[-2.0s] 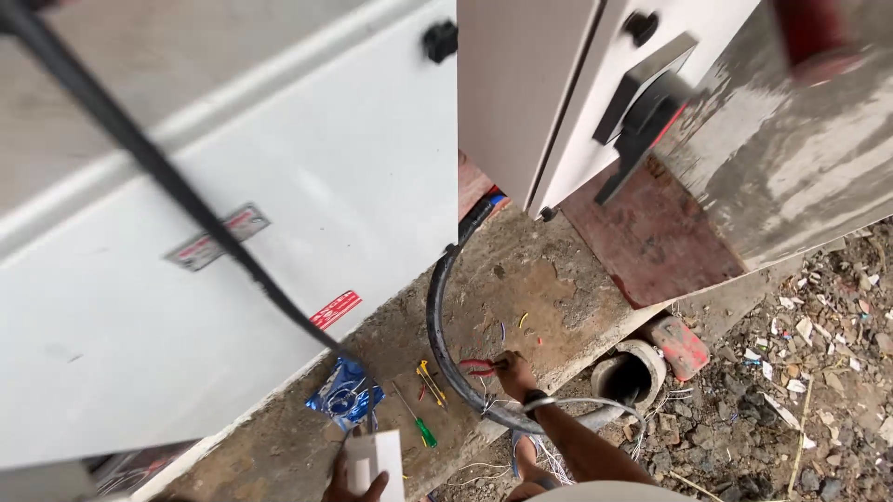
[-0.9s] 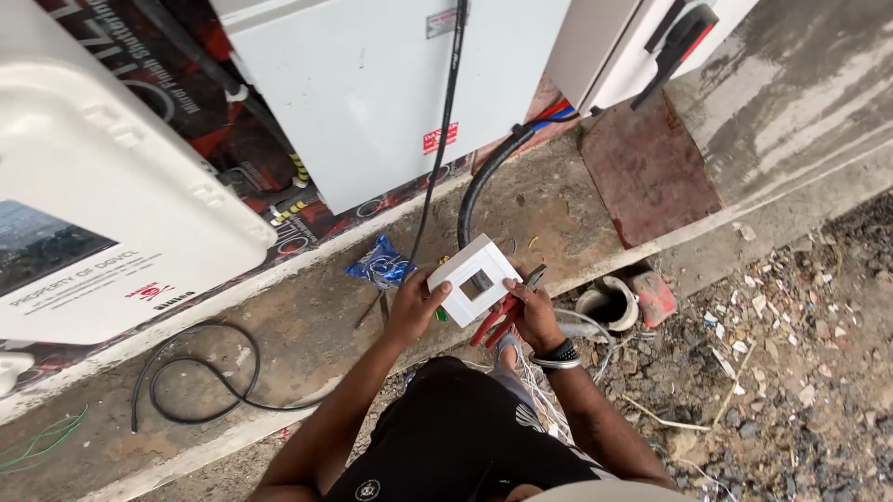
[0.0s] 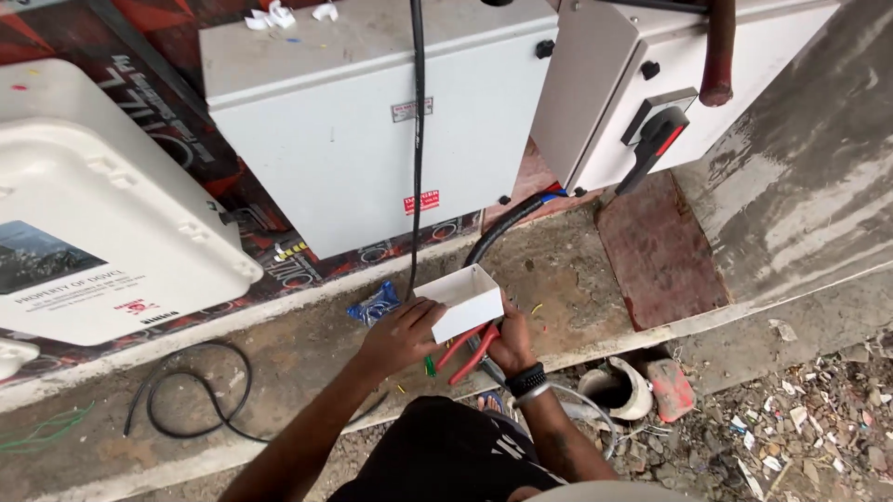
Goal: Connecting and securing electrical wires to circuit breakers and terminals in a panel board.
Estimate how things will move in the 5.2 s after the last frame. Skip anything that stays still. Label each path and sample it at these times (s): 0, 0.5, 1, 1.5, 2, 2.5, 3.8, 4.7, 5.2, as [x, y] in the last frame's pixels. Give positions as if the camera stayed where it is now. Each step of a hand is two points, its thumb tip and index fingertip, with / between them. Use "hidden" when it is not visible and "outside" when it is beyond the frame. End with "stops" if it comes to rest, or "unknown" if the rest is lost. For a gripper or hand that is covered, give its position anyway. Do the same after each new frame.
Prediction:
white plastic breaker cover: [459, 303] [460, 279] [467, 278] [409, 316] [380, 372] [343, 375] [367, 290] [377, 306] [366, 307]
red-handled pliers: [473, 346] [477, 331] [472, 344] [474, 226] [417, 139] [367, 63] [374, 349] stops
left hand: [440, 344]/[437, 299] [461, 326]/[453, 293] [482, 325]/[480, 303] [393, 324]/[389, 323] [356, 369]/[358, 374] [321, 371]/[326, 378] [328, 269]/[345, 277] [342, 281]/[350, 289] [331, 286]/[340, 296]
right hand: [499, 294]/[482, 293] [488, 285]/[471, 286] [469, 292]/[448, 293] [440, 180]/[452, 197] [291, 17]/[314, 15] [301, 28]/[315, 13] [368, 386]/[370, 380] [355, 383]/[365, 363] [361, 378]/[374, 355]

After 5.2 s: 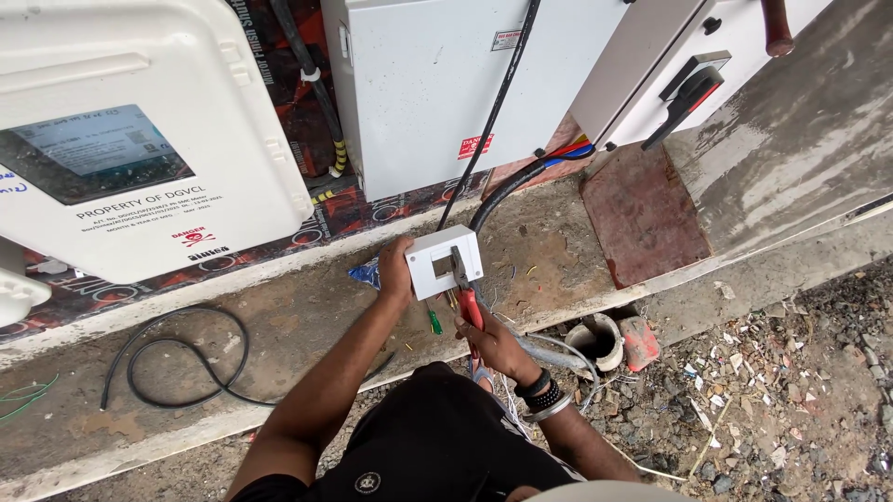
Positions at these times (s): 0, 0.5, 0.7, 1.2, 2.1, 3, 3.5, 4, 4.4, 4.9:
white plastic breaker cover: [444, 261] [435, 259] [437, 263] [434, 260] [434, 261] [427, 272] [418, 263] [410, 260] [421, 253] [422, 257]
red-handled pliers: [466, 293] [465, 299] [460, 295] [457, 289] [448, 303] [446, 321] [445, 313] [444, 305] stops
left hand: [408, 240]/[417, 250] [405, 234]/[408, 252] [405, 235]/[411, 249] [400, 237]/[405, 248] [399, 242]/[400, 262] [394, 254]/[396, 274] [382, 243]/[384, 258] [375, 241]/[381, 256] [387, 238]/[389, 258] [388, 240]/[387, 261]
right hand: [460, 323]/[459, 306] [461, 334]/[453, 316] [453, 327]/[454, 304] [452, 323]/[457, 289] [445, 337]/[446, 331] [443, 353]/[447, 322] unknown

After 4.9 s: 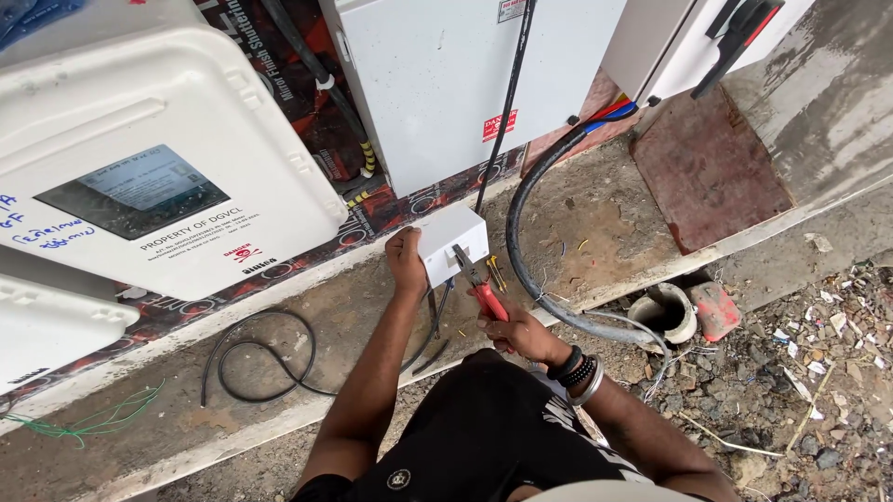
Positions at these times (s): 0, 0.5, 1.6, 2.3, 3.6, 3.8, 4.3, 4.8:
red-handled pliers: [480, 287] [483, 293] [484, 296] [496, 295] [489, 299] [486, 300] [489, 301] [493, 291]
left hand: [415, 231]/[415, 252] [419, 235]/[419, 253] [413, 237]/[416, 250] [427, 234]/[429, 240] [427, 239]/[431, 251] [428, 239]/[433, 252] [429, 241]/[432, 253] [435, 242]/[435, 259]
right hand: [483, 327]/[473, 298] [491, 334]/[472, 308] [501, 348]/[476, 312] [518, 343]/[479, 300] [491, 339]/[485, 323] [489, 341]/[482, 318] [491, 342]/[483, 306] [502, 325]/[503, 282]

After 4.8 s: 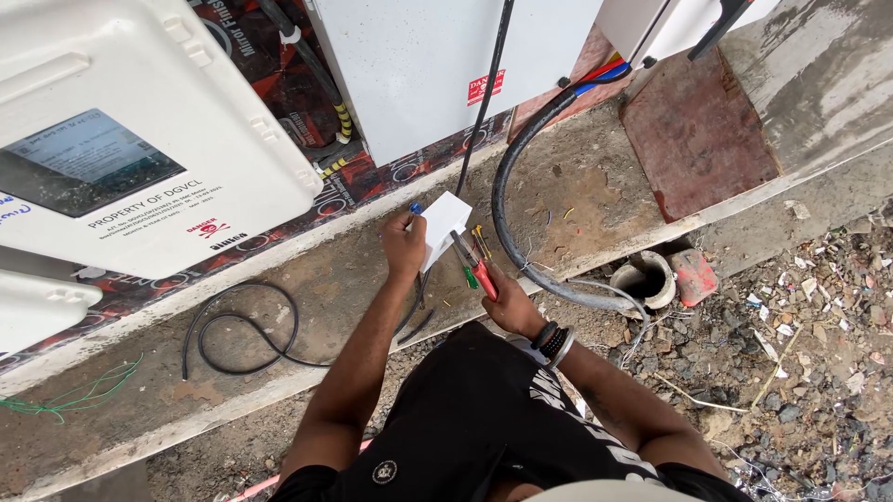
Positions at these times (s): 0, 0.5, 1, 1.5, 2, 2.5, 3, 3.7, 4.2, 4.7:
white plastic breaker cover: [442, 227] [442, 233] [442, 234] [411, 220] [488, 212] [505, 238] [492, 265] [447, 235] [469, 230] [465, 231]
red-handled pliers: [477, 268] [478, 272] [479, 276] [528, 275] [530, 266] [571, 244] [549, 262] [530, 280] [487, 271] [487, 275]
left hand: [416, 219]/[416, 236] [412, 220]/[413, 238] [414, 222]/[415, 239] [370, 202]/[379, 202] [448, 226]/[466, 219] [487, 276]/[498, 260] [460, 244]/[471, 249] [408, 209]/[419, 217] [425, 209]/[435, 220] [425, 212]/[434, 221]
right hand: [486, 302]/[487, 258] [476, 307]/[475, 299] [481, 311]/[481, 289] [519, 294]/[512, 282] [512, 271]/[507, 258] [563, 251]/[550, 241] [537, 279]/[528, 261] [517, 290]/[515, 275] [483, 304]/[489, 273] [484, 309]/[483, 286]

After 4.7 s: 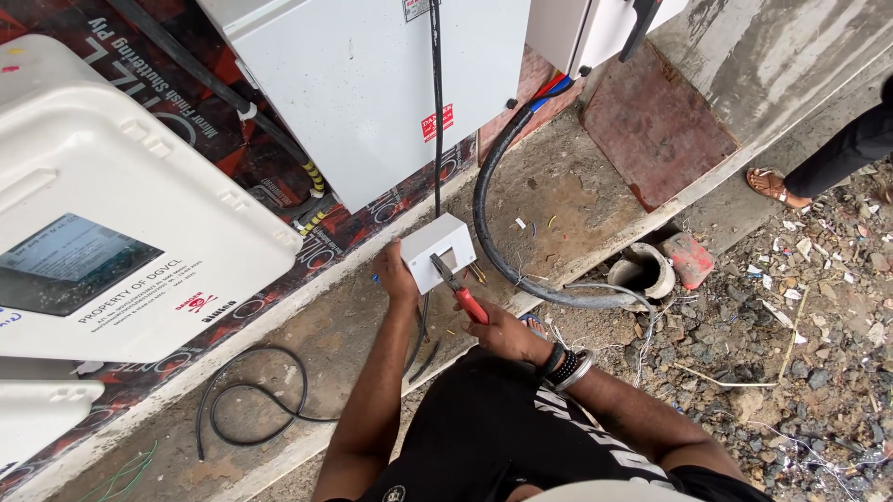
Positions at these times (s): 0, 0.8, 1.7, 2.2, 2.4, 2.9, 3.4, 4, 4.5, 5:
left hand: [394, 243]/[405, 250] [395, 244]/[405, 256] [401, 247]/[414, 257] [396, 249]/[410, 256] [395, 250]/[410, 260] [395, 253]/[405, 271] [396, 254]/[411, 266] [389, 246]/[398, 250] stops
right hand: [462, 327]/[460, 304] [467, 323]/[471, 295] [471, 321]/[473, 294] [458, 327]/[464, 297] [458, 329]/[464, 304] [461, 331]/[464, 317] [458, 332]/[460, 305] [472, 351]/[442, 316] [459, 337]/[452, 324] [471, 342]/[441, 305]

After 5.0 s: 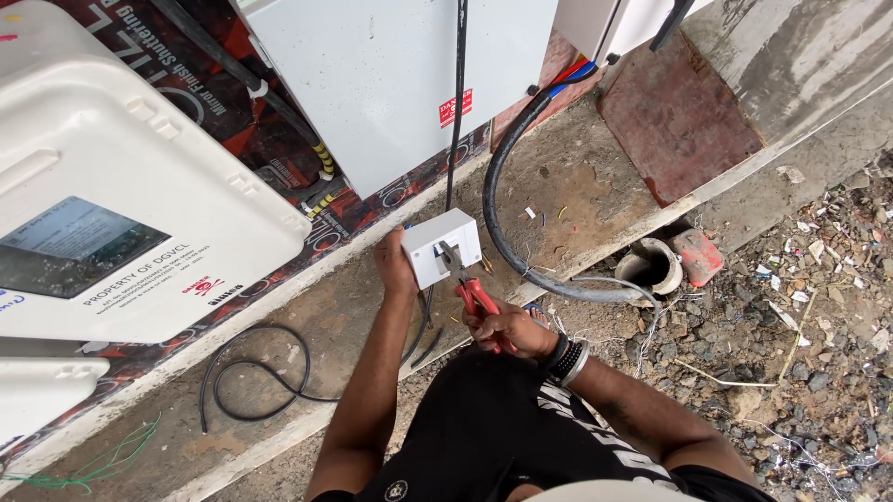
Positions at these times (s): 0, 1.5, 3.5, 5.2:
white plastic breaker cover: [441, 248] [431, 236] [473, 197] hidden
red-handled pliers: [469, 286] [468, 276] [636, 299] hidden
left hand: [399, 230]/[410, 240] [380, 219]/[392, 227] [429, 186]/[441, 182] [445, 271]/[436, 271]
right hand: [484, 333]/[453, 293] [486, 319]/[468, 274] [640, 311]/[628, 302] [471, 248]/[473, 233]

